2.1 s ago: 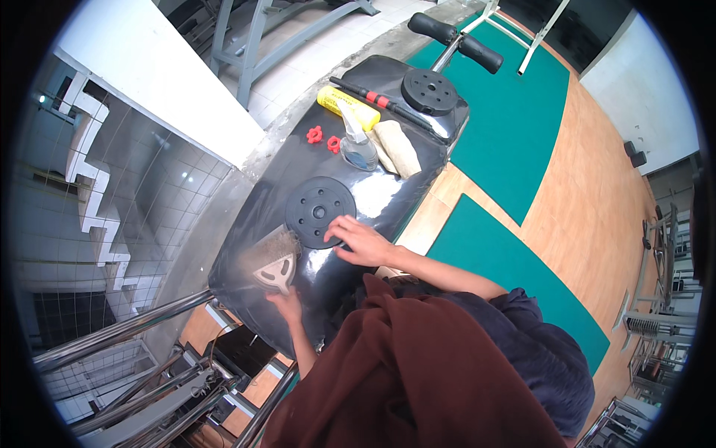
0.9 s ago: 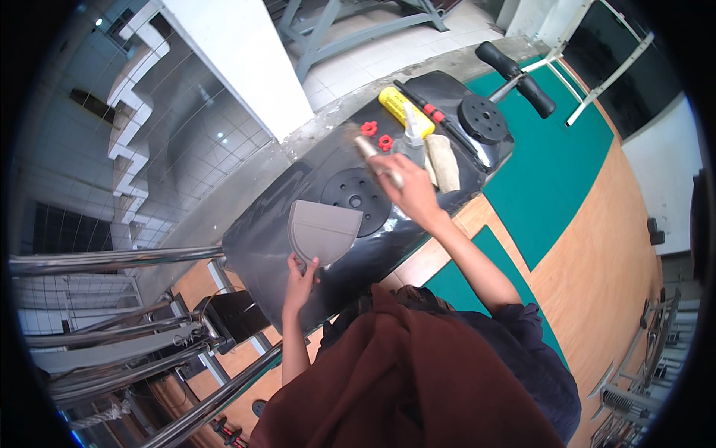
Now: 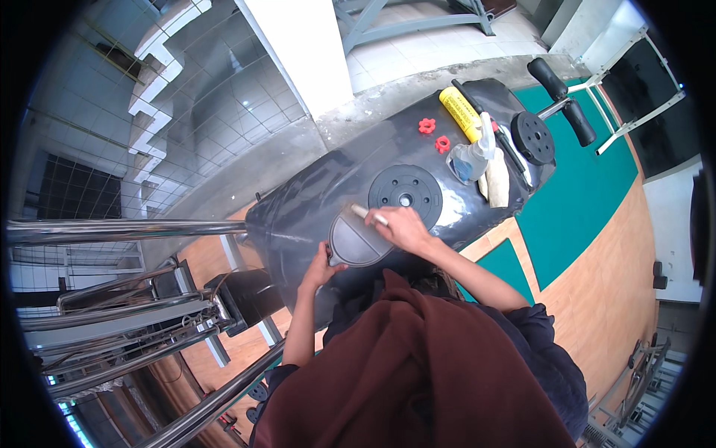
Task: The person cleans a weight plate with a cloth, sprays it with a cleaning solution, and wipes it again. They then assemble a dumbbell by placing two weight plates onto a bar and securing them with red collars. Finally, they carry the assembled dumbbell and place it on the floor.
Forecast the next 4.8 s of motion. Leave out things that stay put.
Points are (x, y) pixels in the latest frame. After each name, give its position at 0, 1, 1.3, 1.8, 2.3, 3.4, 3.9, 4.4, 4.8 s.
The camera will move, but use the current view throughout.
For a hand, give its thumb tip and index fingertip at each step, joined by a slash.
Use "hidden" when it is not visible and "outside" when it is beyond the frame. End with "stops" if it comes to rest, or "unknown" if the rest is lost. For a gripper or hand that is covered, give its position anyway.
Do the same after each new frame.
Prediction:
black weight plate: (405, 199) (405, 199) (414, 193) (400, 186) (412, 192) stops
small white hand brush: (365, 214) (489, 221) (510, 237) (504, 243) (439, 174) (344, 217) (324, 242) stops
small gray dustpan: (357, 240) (354, 234) (354, 234) (354, 234) (354, 234) (320, 232) (309, 250) (318, 249) (318, 249)
left hand: (347, 267)/(329, 241) (404, 238)/(421, 196) (420, 224)/(426, 171) (374, 166)/(363, 173) (363, 172)/(360, 165) (317, 272)/(314, 267) (333, 288)/(325, 271) (306, 259)/(292, 248) (395, 239)/(387, 208)
right hand: (386, 222)/(377, 215) (511, 224)/(509, 219) (531, 246)/(530, 242) (527, 252)/(525, 249) (448, 190)/(444, 185) (335, 237)/(326, 233) (334, 269)/(319, 262) (467, 146)/(504, 131) (469, 138)/(472, 134)

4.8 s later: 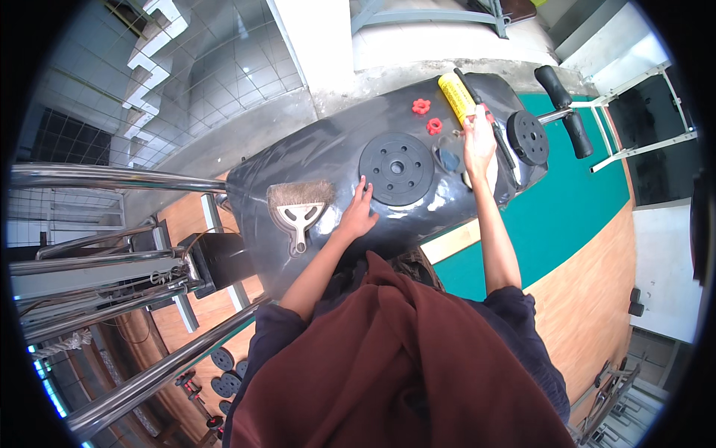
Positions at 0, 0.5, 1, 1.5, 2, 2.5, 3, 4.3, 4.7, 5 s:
clear spray bottle: (461, 150) (435, 228) (429, 211) (449, 224) (434, 232) (345, 150) (330, 158) stops
beige cloth: (488, 174) (488, 174) (488, 174) (488, 174) (488, 174) (488, 174) (488, 174) (391, 152) (401, 185) (388, 176)
left hand: (374, 214)/(370, 182) (368, 217)/(368, 187) (372, 225)/(372, 198) (376, 222)/(370, 193) (414, 246)/(418, 211) (354, 165)/(346, 141) (348, 179)/(336, 148) (390, 231)/(371, 209) (379, 239)/(372, 210) (366, 227)/(365, 209)
right hand: (463, 122)/(466, 119) (416, 206)/(413, 202) (413, 180)/(411, 176) (441, 191)/(442, 182) (424, 206)/(429, 199) (327, 151)/(351, 117) (436, 175)/(452, 155) (392, 185)/(377, 177) (404, 205)/(389, 205) (391, 199)/(377, 193)

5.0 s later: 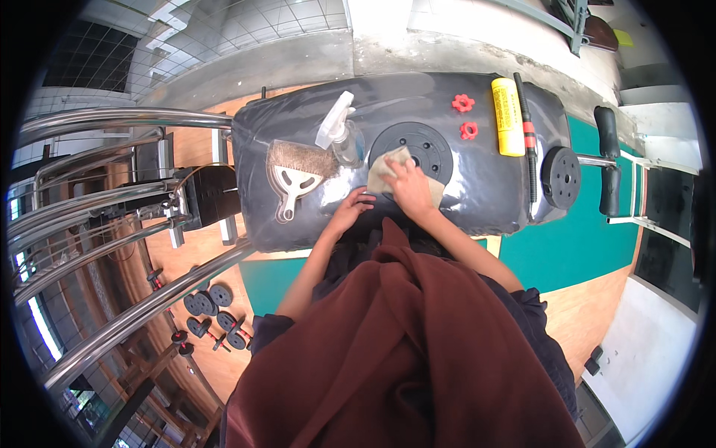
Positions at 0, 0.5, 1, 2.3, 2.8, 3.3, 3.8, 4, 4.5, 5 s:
black weight plate: (412, 161) (412, 161) (412, 161) (426, 160) (427, 164) (432, 158) (423, 152) (419, 128) (489, 152) (508, 156)
beige cloth: (398, 176) (417, 138) (448, 182) (510, 180) (467, 138) (463, 116) (475, 189) (450, 169) (475, 193) (479, 206)
left hand: (364, 206)/(369, 185) (372, 199)/(369, 173) (373, 199)/(367, 175) (424, 199)/(426, 138) (432, 167)/(410, 127) (421, 156)/(418, 132) (418, 127)/(404, 115) (411, 110)/(419, 116) (406, 90)/(446, 95) (418, 111)/(445, 95)
right hand: (397, 188)/(385, 177) (411, 144)/(400, 132) (448, 192)/(435, 173) (508, 175)/(509, 164) (467, 142)/(452, 123) (460, 124)/(444, 108) (461, 204)/(447, 182) (436, 191)/(425, 167) (474, 179)/(474, 164) (447, 214)/(476, 180)

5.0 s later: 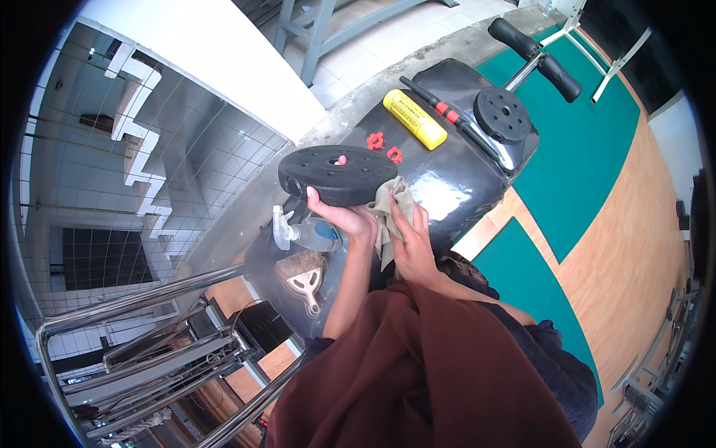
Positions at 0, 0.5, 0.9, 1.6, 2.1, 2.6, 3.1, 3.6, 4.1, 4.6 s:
black weight plate: (339, 174) (348, 189) (363, 228) (379, 206) (381, 217) (375, 222) stops
clear spray bottle: (308, 233) (308, 233) (308, 233) (308, 233) (308, 233) (293, 225) (364, 241) (428, 248) (454, 238) (405, 244)
beige cloth: (392, 213) (424, 192) (386, 174) (449, 188) (430, 184) stops
left hand: (305, 190)/(323, 161) (307, 215)/(341, 180) (362, 251)/(374, 221) (348, 207)/(372, 196) (357, 231)/(357, 237) (357, 263)/(350, 252) (353, 255)/(341, 241) (375, 254)/(358, 244) (377, 254)/(362, 245) (413, 269)/(381, 236)
right hand: (401, 234)/(392, 194) (418, 174)/(402, 166) (388, 164)/(370, 161) (455, 179)/(445, 161) (421, 193)/(412, 167) (291, 239)/(287, 201) (350, 214)/(341, 206) (397, 231)/(399, 231) (426, 217)/(429, 214) (388, 239)/(392, 223)

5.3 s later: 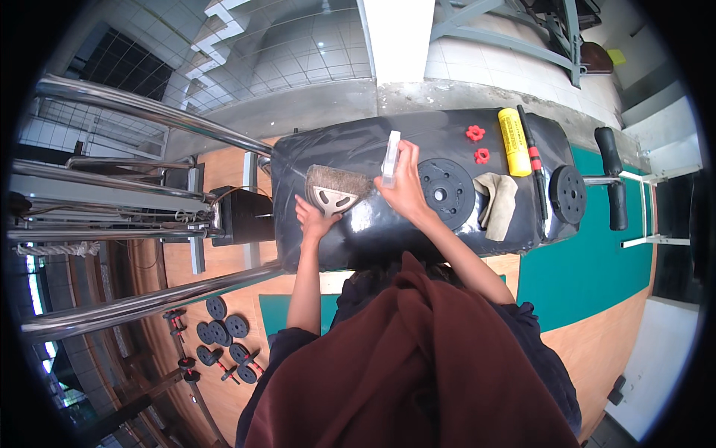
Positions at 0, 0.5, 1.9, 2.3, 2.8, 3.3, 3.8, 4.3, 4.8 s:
clear spray bottle: (390, 170) (354, 147) (316, 156) stops
beige cloth: (496, 202) (496, 202) (496, 202) (496, 202) (495, 200) (421, 216) (419, 202) (416, 208) (459, 220)
left hand: (343, 216)/(299, 195) (336, 227)/(323, 231) (342, 203)/(305, 184) (341, 186)/(304, 171) (420, 230)/(391, 195) (417, 235)/(396, 202) (420, 233)/(393, 203) (407, 235)/(400, 207) (403, 223)/(396, 204)
right hand: (380, 177)/(398, 140) (341, 150)/(343, 115) (317, 164)/(309, 128) (350, 172)/(356, 134) (496, 202)/(500, 187) (426, 224)/(412, 210) (432, 203)/(416, 188) (429, 211)/(411, 196) (466, 225)/(453, 212)

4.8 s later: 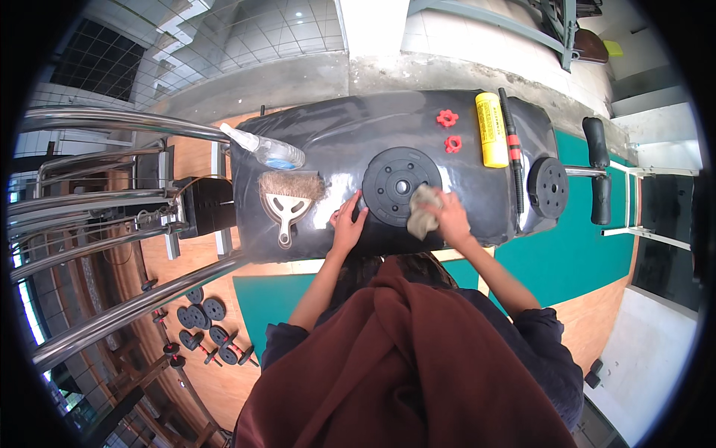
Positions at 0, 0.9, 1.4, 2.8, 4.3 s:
black weight plate: (402, 186) (402, 186) (402, 186) (402, 186) (407, 162)
beige cloth: (425, 211) (382, 157) (422, 208) (487, 199) (487, 199)
black and red dumbbell bar: (514, 147) (514, 147) (514, 147) (514, 147) (511, 165)
left hand: (366, 212)/(358, 191) (377, 215)/(355, 192) (377, 215)/(358, 191) (457, 200)/(456, 178) (400, 174)/(400, 160)
right hand: (432, 216)/(419, 202) (393, 164)/(376, 147) (428, 223)/(422, 197) (503, 189)/(514, 178) (511, 183)/(510, 174)

